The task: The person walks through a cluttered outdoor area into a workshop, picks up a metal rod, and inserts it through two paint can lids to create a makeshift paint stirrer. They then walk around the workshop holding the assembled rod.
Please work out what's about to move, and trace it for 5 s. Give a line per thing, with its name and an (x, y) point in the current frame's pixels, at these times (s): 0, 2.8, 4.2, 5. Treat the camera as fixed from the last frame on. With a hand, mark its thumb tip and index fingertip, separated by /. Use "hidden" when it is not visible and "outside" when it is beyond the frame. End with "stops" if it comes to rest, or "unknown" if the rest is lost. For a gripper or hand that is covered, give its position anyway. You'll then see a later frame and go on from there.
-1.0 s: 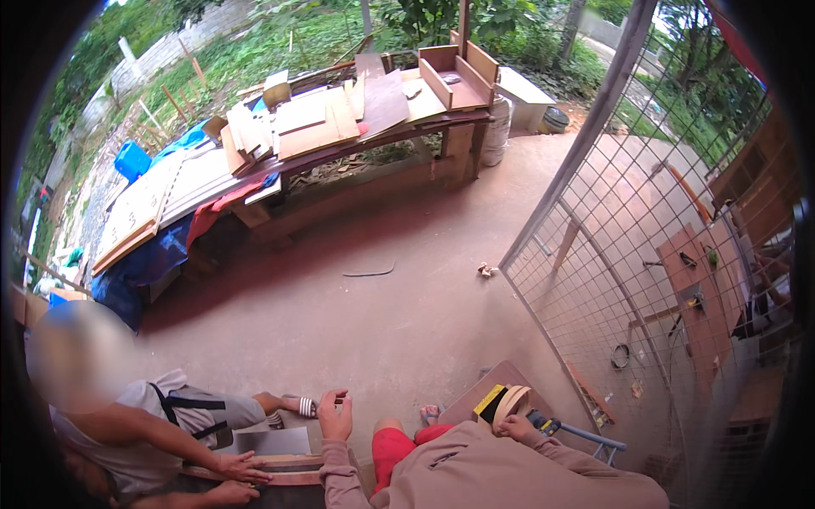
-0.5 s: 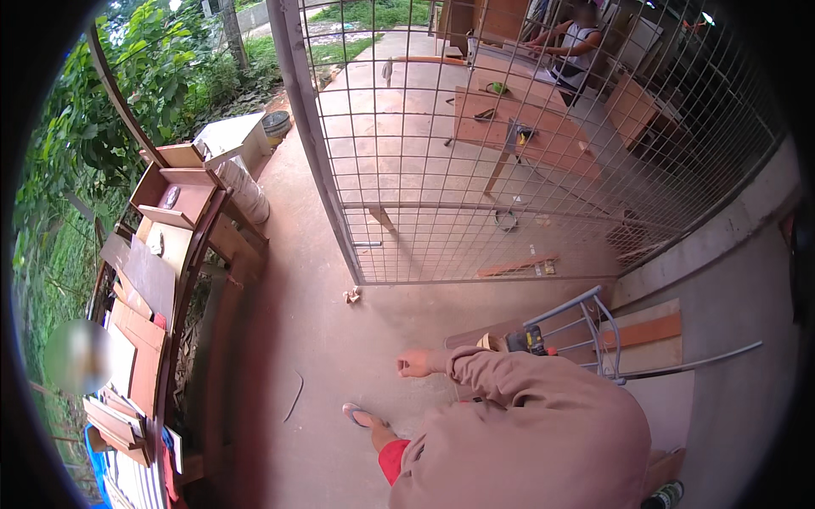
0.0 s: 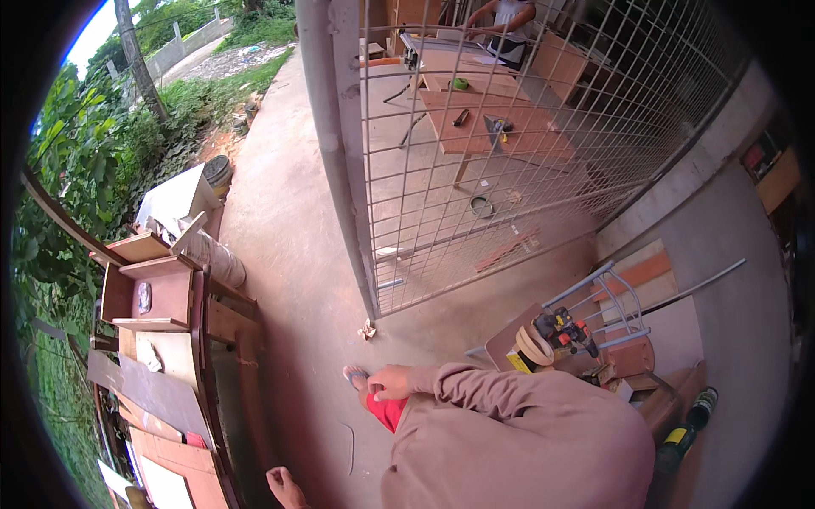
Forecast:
short yellow and black pencil: hidden hidden (462, 75) (248, 176)
left hand: (282, 468)/(284, 471) outside (459, 77)/(460, 78) (247, 168)/(251, 171)
right hand: (376, 399)/(373, 393) (377, 136)/(376, 143) (298, 148)/(296, 153) (251, 169)/(250, 172)

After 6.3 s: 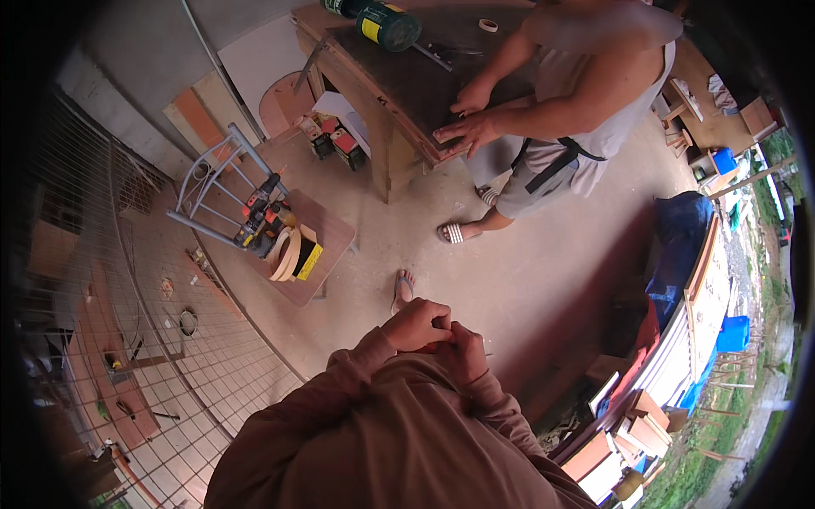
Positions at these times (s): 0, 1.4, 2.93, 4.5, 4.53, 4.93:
green paint can with yellow label: (388, 27) (388, 32) (340, 58) (353, 40) stops
left hand: (451, 338)/(441, 330) (404, 1)/(406, 1) (367, 37)/(377, 35) (372, 29)/(379, 31) stops
right hand: (439, 342)/(442, 335) (420, 47)/(424, 50) (415, 48)/(416, 47) stops

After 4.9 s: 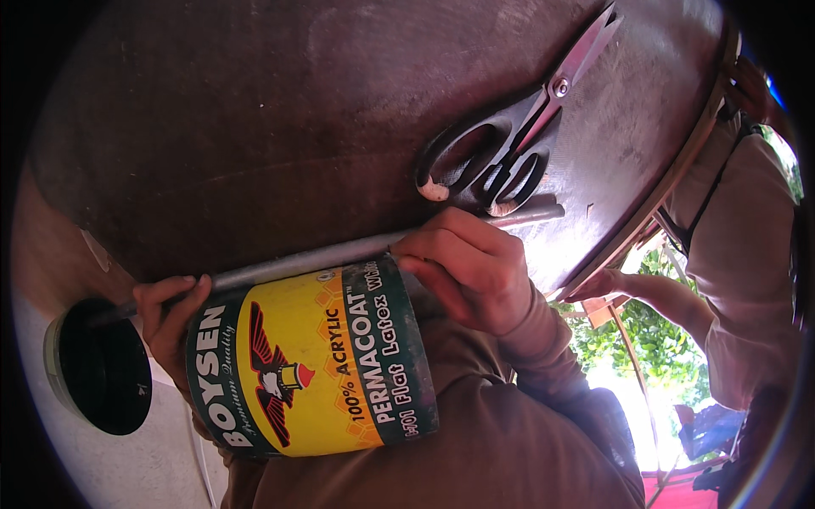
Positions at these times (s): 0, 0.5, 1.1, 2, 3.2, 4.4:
long gray metal rod: (339, 253) (339, 253) (339, 253) (339, 253) (399, 362) (568, 333)
green paint can with yellow label: (312, 359) (302, 347) (265, 381) hidden hidden hidden
green paint can with pale green label: (97, 366) (97, 366) (97, 366) (97, 366) (48, 332) hidden
left hand: (236, 322)/(201, 275) (232, 312)/(203, 271) (179, 431)/(167, 426) unknown
right hand: (411, 261)/(403, 246) (415, 253)/(417, 247) (493, 283)/(491, 278) (456, 266)/(464, 257) (485, 305)/(510, 309) (567, 346)/(572, 341)

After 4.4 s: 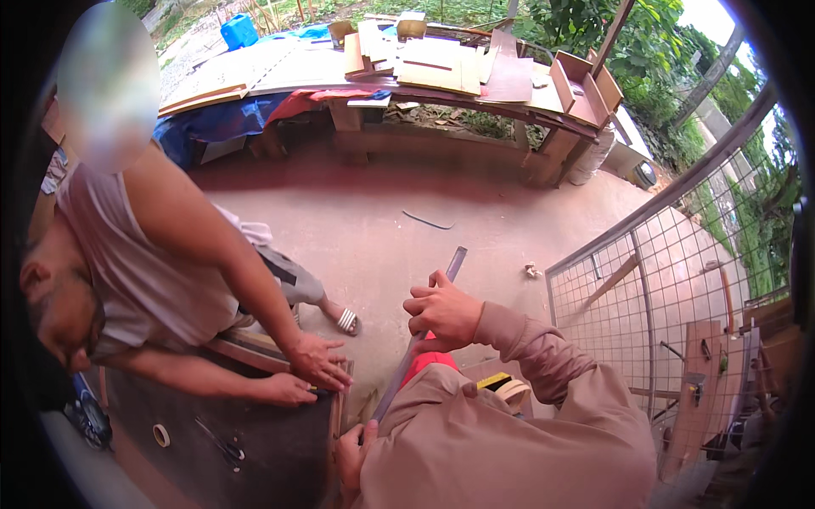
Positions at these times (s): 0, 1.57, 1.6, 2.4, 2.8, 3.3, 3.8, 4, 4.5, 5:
long gray metal rod: (414, 346) (551, 64) (554, 64) (662, 115) (679, 126) (693, 145) (717, 173) (717, 173) (717, 157) (731, 171)
short yellow and black pencil: hidden hidden hidden (680, 129) (696, 140) (708, 160) (729, 187) (730, 186) (731, 167) (740, 182)
left hand: (373, 422)/(371, 435) (555, 71)/(553, 73) (559, 71)/(558, 73) (667, 117)/(663, 116) (687, 128)/(683, 127) (701, 149)/(695, 147) (722, 176)/(717, 174) (723, 176)/(717, 174) (724, 159)/(720, 159) (734, 175)/(730, 174)
right hand: (418, 354)/(428, 335) (587, 78)/(581, 88) (591, 77)/(585, 86) (678, 126)/(679, 127) (694, 138)/(695, 138) (707, 158)/(707, 158) (728, 184)/(728, 185) (729, 183)/(729, 184) (729, 165)/(730, 165) (739, 180)/(739, 180)

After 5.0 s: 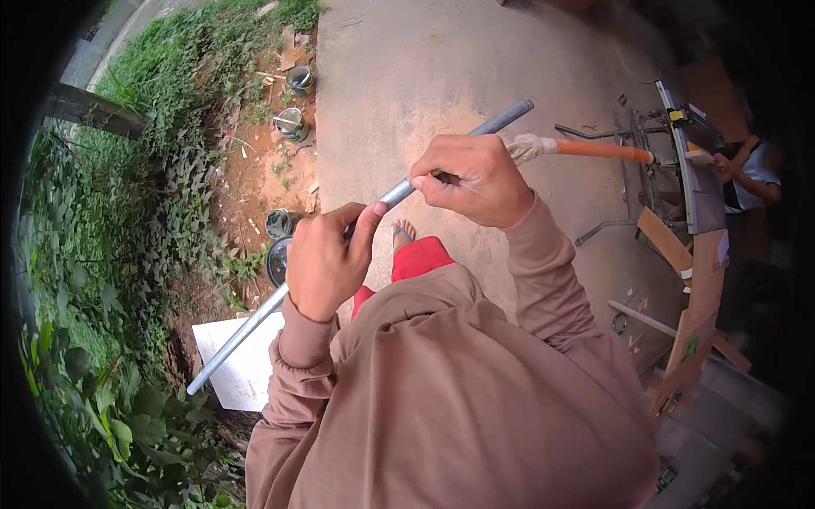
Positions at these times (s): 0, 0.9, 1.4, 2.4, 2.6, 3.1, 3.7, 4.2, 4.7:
long gray metal rod: (354, 227) outside outside outside outside outside outside outside (674, 7)
short yellow and black pencil: (436, 173) outside outside outside outside outside outside outside (687, 14)
left hand: (379, 207)/(365, 226) outside outside outside outside outside outside outside (677, 9)/(675, 7)
right hand: (418, 180)/(417, 177) outside outside outside outside outside outside outside (686, 12)/(686, 14)

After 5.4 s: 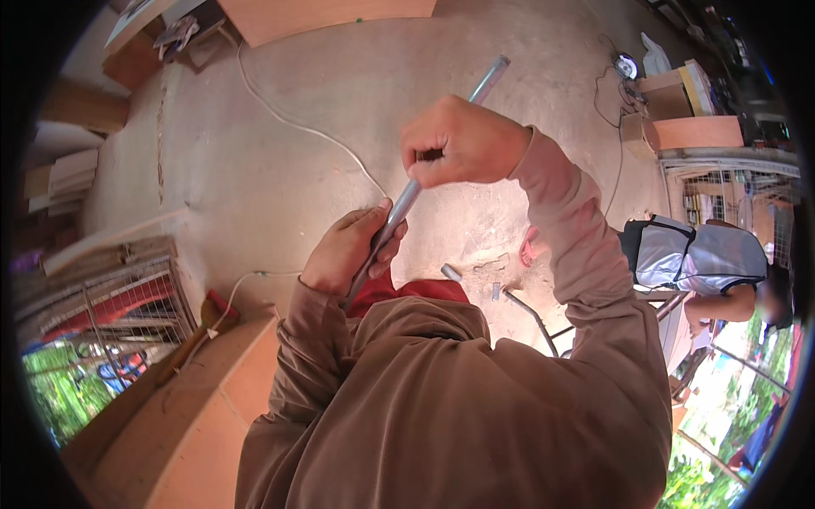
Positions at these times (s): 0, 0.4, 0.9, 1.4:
long gray metal rod: (390, 223) (460, 65) outside outside
short yellow and black pencil: (428, 155) (500, 19) outside outside
left hand: (383, 200)/(401, 235) (457, 49)/(470, 76) outside outside
right hand: (419, 172)/(422, 166) (493, 24)/(494, 27) outside outside

